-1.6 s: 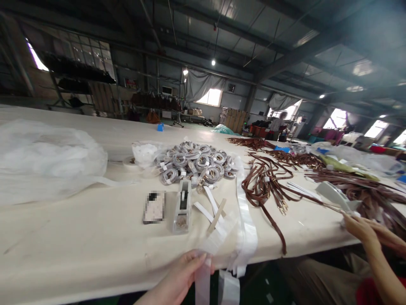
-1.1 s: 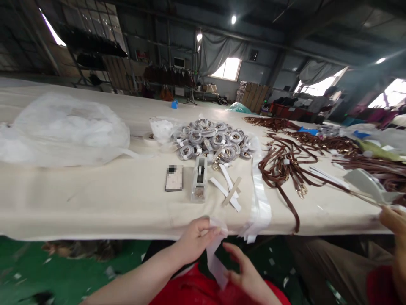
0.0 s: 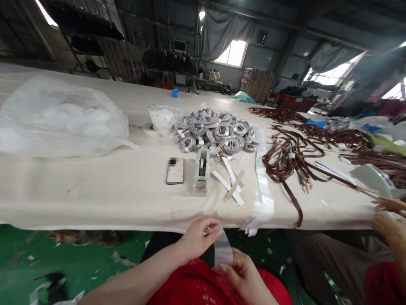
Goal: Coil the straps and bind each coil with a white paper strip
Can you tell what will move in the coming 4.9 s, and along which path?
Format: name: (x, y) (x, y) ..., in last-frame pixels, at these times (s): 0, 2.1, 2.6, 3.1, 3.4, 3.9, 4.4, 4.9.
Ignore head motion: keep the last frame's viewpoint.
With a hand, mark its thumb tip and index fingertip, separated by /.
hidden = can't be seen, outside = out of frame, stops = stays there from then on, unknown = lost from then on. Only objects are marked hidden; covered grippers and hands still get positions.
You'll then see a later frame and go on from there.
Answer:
translucent plastic sleeve: (222, 247) hidden hidden outside (246, 302) (243, 273) (241, 265) (243, 289)
brown leather strap with gold clasps: hidden (282, 159) outside (302, 271) (272, 281) (255, 270) (261, 262) (266, 276)
right hand: (220, 265)/(215, 272) (268, 163)/(270, 162) outside (357, 261)/(335, 238) (312, 267)/(305, 251) (275, 251)/(267, 245) (279, 253)/(264, 246) (261, 272)/(255, 264)

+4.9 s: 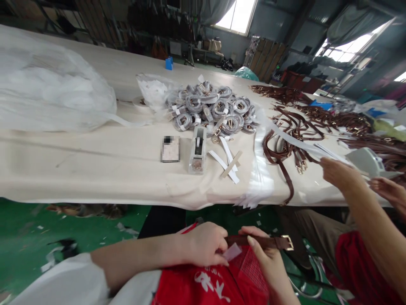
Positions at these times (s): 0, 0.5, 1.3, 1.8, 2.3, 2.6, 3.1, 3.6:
translucent plastic sleeve: (233, 252) (230, 265) (233, 268) (229, 270) (232, 258) (229, 253) (224, 232) (218, 233)
brown leather strap with gold clasps: (254, 241) (253, 255) (252, 256) (252, 262) (255, 249) (250, 241) (269, 240) (274, 243)
left hand: (228, 271)/(215, 261) (226, 286)/(217, 272) (228, 281)/(218, 275) (228, 281)/(218, 276) (229, 278)/(219, 265) (232, 272)/(219, 262) (223, 236)/(219, 237) (216, 237)/(213, 237)
right hand: (249, 238)/(245, 232) (238, 255)/(238, 248) (238, 254)/(233, 249) (235, 255)/(235, 255) (247, 245)/(246, 249) (234, 241)/(232, 239) (289, 244)/(283, 240) (317, 251)/(308, 243)

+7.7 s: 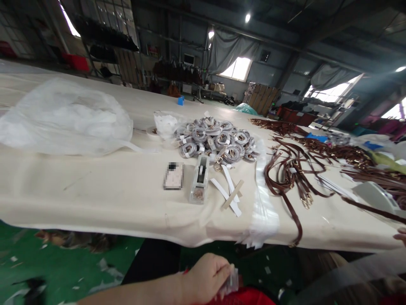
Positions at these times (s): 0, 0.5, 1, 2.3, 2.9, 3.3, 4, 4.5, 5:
translucent plastic sleeve: (230, 280) (227, 276) (226, 288) (280, 275) (296, 247) (294, 249) (244, 265) (243, 259) (250, 259)
brown leather strap with gold clasps: hidden (243, 271) (258, 285) (327, 267) (318, 231) (305, 237) (228, 262) (237, 263) (250, 259)
left hand: (236, 263)/(226, 290) (230, 256)/(226, 286) (233, 266)/(219, 295) (293, 273)/(288, 295) (307, 230)/(308, 252) (309, 224)/(297, 268) (246, 259)/(255, 254) (234, 255)/(234, 278) (237, 247)/(230, 266)

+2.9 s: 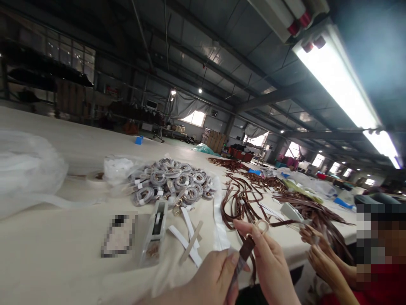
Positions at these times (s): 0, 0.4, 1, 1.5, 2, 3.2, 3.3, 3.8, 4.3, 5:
translucent plastic sleeve: (235, 271) (233, 272) outside outside outside outside outside outside outside outside
brown leather strap with gold clasps: (246, 250) (238, 258) outside outside outside outside outside outside outside outside
left hand: (236, 251)/(246, 273) (236, 246)/(237, 291) outside/(212, 299) outside (197, 304)/outside (185, 293)/(187, 287) outside (188, 277)/outside outside (191, 298)/outside
right hand: (254, 228)/(239, 225) (242, 246)/(227, 242) outside outside outside outside outside outside outside outside

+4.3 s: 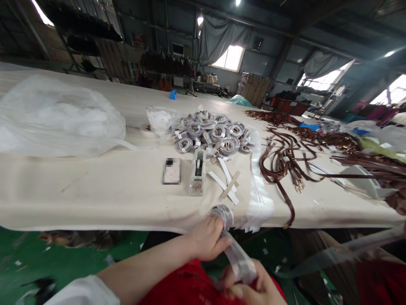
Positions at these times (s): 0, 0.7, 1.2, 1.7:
translucent plastic sleeve: (230, 237) (229, 253) (220, 210) (221, 216)
brown leather strap with gold clasps: (230, 237) (229, 253) (220, 210) (221, 216)
left hand: (232, 239)/(229, 228) (232, 228)/(227, 275) (212, 190)/(230, 217) (226, 229)/(220, 215)
right hand: (239, 284)/(234, 277) (237, 263)/(233, 237) (235, 245)/(230, 247) (247, 266)/(234, 256)

